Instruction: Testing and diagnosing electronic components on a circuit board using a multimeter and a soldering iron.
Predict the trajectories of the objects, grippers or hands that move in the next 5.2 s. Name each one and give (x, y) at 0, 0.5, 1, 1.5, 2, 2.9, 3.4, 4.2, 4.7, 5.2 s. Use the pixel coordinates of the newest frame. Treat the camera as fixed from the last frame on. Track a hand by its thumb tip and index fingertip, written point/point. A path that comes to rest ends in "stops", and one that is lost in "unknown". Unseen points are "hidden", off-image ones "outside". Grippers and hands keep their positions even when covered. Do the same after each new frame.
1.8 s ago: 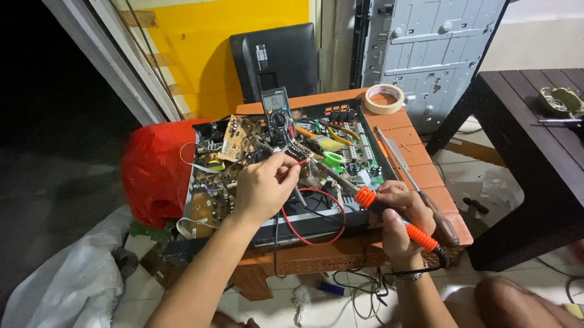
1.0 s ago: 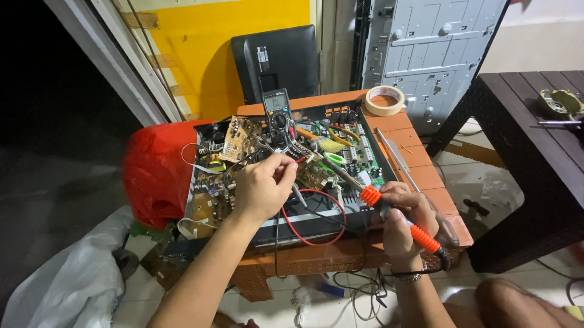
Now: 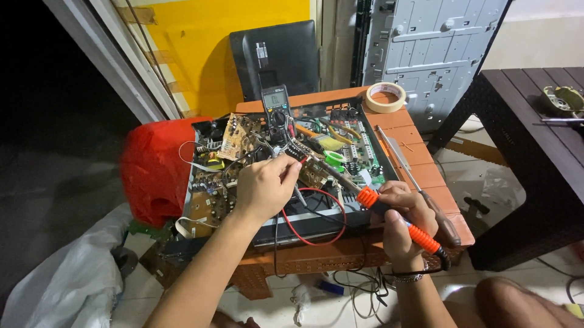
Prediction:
orange-handled soldering iron: (378, 204) (376, 207) (376, 207) (379, 208) (288, 256) outside outside outside outside hidden
red multimeter lead: (290, 225) (290, 226) (291, 226) (289, 226) (261, 225) (261, 225) (261, 225) (261, 225) (271, 218) (279, 221)
gray multimeter probe with black lead: (299, 196) (299, 196) (299, 196) (299, 196) (299, 196) (299, 196) (299, 196) (299, 196) (269, 182) (343, 129)
left hand: (296, 166)/(295, 172) (296, 165)/(296, 172) (297, 165)/(296, 171) (291, 163)/(291, 167) (193, 235)/(187, 223) outside outside (172, 269)/(168, 265) (239, 199)/(231, 203) (249, 176)/(248, 175)
right hand: (389, 211)/(379, 197) (388, 213)/(377, 199) (386, 215)/(377, 199) (390, 211)/(383, 195) (318, 254)/(317, 230) outside outside/(232, 320) (277, 217)/(269, 212) (273, 198)/(273, 179) (347, 149)/(338, 133)

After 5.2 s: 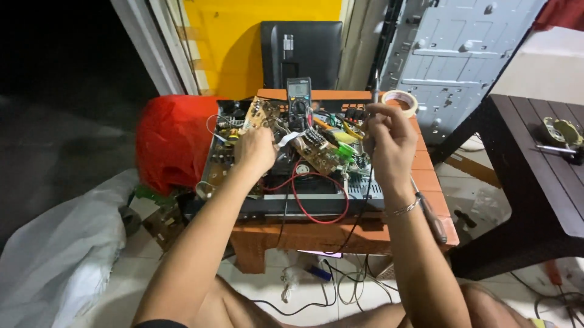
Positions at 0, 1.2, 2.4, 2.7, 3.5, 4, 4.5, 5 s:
gray multimeter probe with black lead: (374, 105) (357, 149) (355, 145) (355, 145) (360, 124) (371, 135) (356, 138) (376, 133)
left hand: (273, 145)/(271, 144) (315, 116)/(319, 112) (315, 118)/(316, 116) (313, 118)/(316, 116) (327, 133)/(332, 131) (319, 124)/(326, 121) (302, 114)/(306, 103) (309, 121)/(315, 116)
right hand: (374, 123)/(369, 108) (345, 146)/(345, 128) (345, 148)/(344, 131) (346, 149)/(344, 131) (348, 138)/(346, 125) (358, 133)/(353, 126) (338, 151)/(340, 137) (360, 135)/(361, 119)

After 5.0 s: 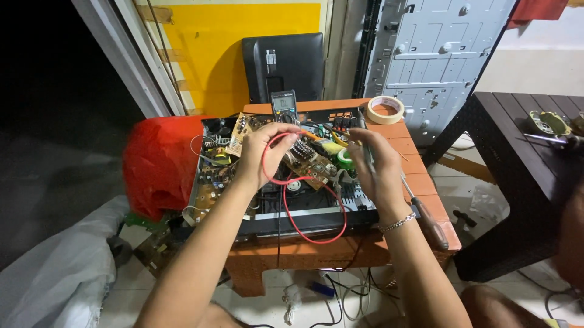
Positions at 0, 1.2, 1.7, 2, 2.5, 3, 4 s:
red multimeter lead: (285, 198) (288, 205) stops
left hand: (297, 137)/(303, 131) (311, 159)/(316, 158) (310, 158)/(316, 159) (312, 159)/(316, 160) (310, 159)/(317, 159) (309, 159)/(316, 160) (312, 155)/(319, 153)
right hand: (350, 147)/(350, 131) (342, 152)/(343, 148) (341, 153)/(341, 149) (342, 152)/(342, 147) (342, 154)/(341, 149) stops

